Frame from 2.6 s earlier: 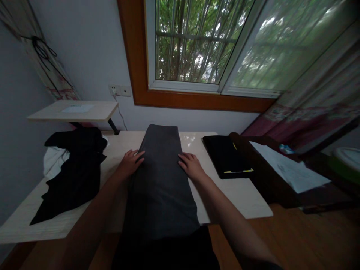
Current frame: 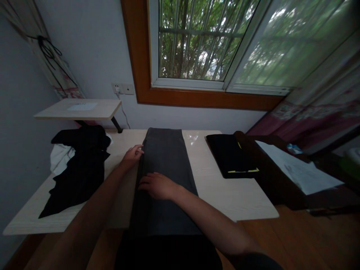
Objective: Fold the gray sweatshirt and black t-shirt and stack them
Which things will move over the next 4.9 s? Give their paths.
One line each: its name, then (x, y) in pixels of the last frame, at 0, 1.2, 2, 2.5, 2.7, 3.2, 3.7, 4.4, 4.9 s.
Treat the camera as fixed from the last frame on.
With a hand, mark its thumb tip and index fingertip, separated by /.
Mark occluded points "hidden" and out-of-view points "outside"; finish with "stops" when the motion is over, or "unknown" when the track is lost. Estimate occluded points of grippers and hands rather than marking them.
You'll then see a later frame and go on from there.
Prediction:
left hand: (141, 152)/(143, 146) (145, 156)/(144, 145) (145, 156)/(143, 145) (144, 149)/(142, 141) (142, 151)/(143, 142) (144, 172)/(144, 159) (136, 194)/(142, 189) (144, 158)/(147, 152) (145, 149)/(149, 143)
right hand: (146, 191)/(138, 189) (136, 213)/(133, 210) (157, 177)/(150, 178) (181, 169)/(179, 161) (182, 170)/(179, 161) (183, 170)/(180, 162) (185, 168)/(183, 161) (184, 162)/(183, 155) (182, 151)/(182, 146)

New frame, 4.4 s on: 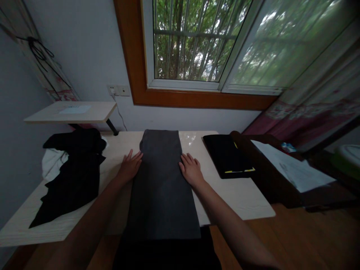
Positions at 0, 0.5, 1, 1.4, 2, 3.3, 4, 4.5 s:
gray sweatshirt: (162, 179) (162, 172) stops
left hand: (140, 161)/(143, 155) (142, 151)/(146, 146) (142, 153)/(143, 145) (140, 168)/(140, 159) (139, 193)/(141, 181) (132, 203)/(136, 205) (130, 197)/(138, 191) (134, 190)/(142, 186)
right hand: (181, 163)/(180, 156) (179, 153)/(179, 147) (179, 153)/(179, 145) (181, 163)/(180, 156) (186, 177)/(183, 169) (197, 203)/(198, 204) (199, 189)/(193, 187) (193, 191)/(188, 189)

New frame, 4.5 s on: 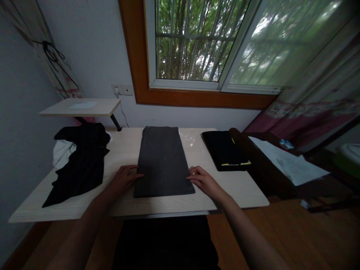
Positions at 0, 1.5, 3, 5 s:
left hand: (135, 179)/(143, 175) (141, 166)/(133, 155) (140, 149)/(132, 141) (141, 143)/(136, 137)
right hand: (191, 180)/(186, 179) (184, 170)/(185, 159) (190, 153)/(189, 149) (184, 141)/(187, 136)

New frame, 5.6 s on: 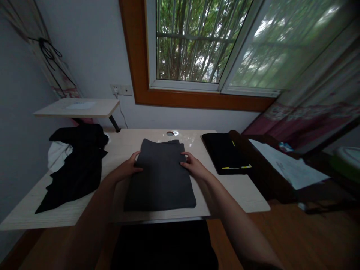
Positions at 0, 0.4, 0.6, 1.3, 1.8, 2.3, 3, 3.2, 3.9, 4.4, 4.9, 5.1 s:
gray sweatshirt: (161, 175) (160, 187) (160, 186) (157, 182) (158, 182) (158, 182) (158, 182) (157, 182) (158, 159) (156, 155) stops
left hand: (143, 170)/(141, 152) (142, 164)/(138, 150) (144, 155)/(140, 145) (135, 148)/(129, 142) (138, 150)/(131, 142) (138, 152)/(136, 146) (142, 163)/(136, 152) (143, 165)/(138, 152) (143, 145)/(138, 136) (136, 152)/(132, 144) (135, 179)/(135, 165) (134, 178)/(132, 165)
right hand: (181, 165)/(181, 155) (182, 164)/(181, 157) (181, 161)/(180, 154) (180, 155)/(178, 146) (179, 153)/(177, 145) (179, 154)/(178, 146) (181, 157)/(181, 152) (180, 160)/(180, 151) (177, 141)/(180, 134) (179, 153)/(181, 145) (182, 178)/(181, 165) (184, 177)/(183, 165)

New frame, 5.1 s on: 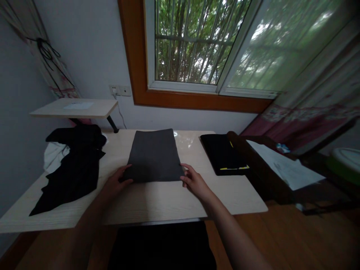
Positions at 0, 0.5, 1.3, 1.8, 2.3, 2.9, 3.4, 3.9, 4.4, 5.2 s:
left hand: (132, 179)/(130, 165) (130, 182)/(131, 172) (149, 167)/(149, 157) (142, 168)/(141, 158) (139, 169)/(137, 159) (123, 172)/(126, 163) (127, 168)/(127, 160) (131, 172)/(128, 160) (130, 172)/(129, 160) (129, 173)/(130, 163)
right hand: (182, 177)/(181, 166) (184, 178)/(182, 174) (155, 166)/(157, 156) (163, 168)/(168, 157) (171, 170)/(175, 159) (185, 171)/(182, 163) (183, 171)/(181, 167) (182, 174)/(182, 173) stops

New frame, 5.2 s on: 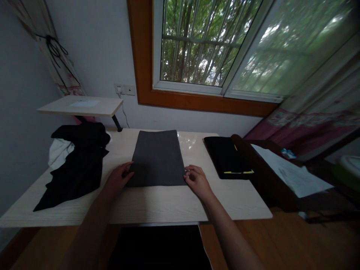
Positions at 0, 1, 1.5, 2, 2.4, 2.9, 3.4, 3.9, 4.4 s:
gray sweatshirt: (157, 158) (158, 158) (157, 158) (158, 159) (158, 160) (158, 167) (157, 173) stops
left hand: (132, 172)/(133, 163) (133, 170)/(132, 161) (134, 172)/(133, 162) (133, 173)/(133, 164) (132, 175)/(133, 166) (129, 182)/(131, 173) (126, 181)/(129, 175) (154, 165)/(156, 155) (151, 160)/(150, 151)
right hand: (186, 176)/(187, 178) (186, 176)/(187, 178) (186, 176)/(186, 178) (186, 177)/(187, 179) (187, 179)/(187, 181) (188, 186)/(188, 188) (191, 184)/(187, 180) (160, 163)/(161, 153) (171, 159)/(173, 151)

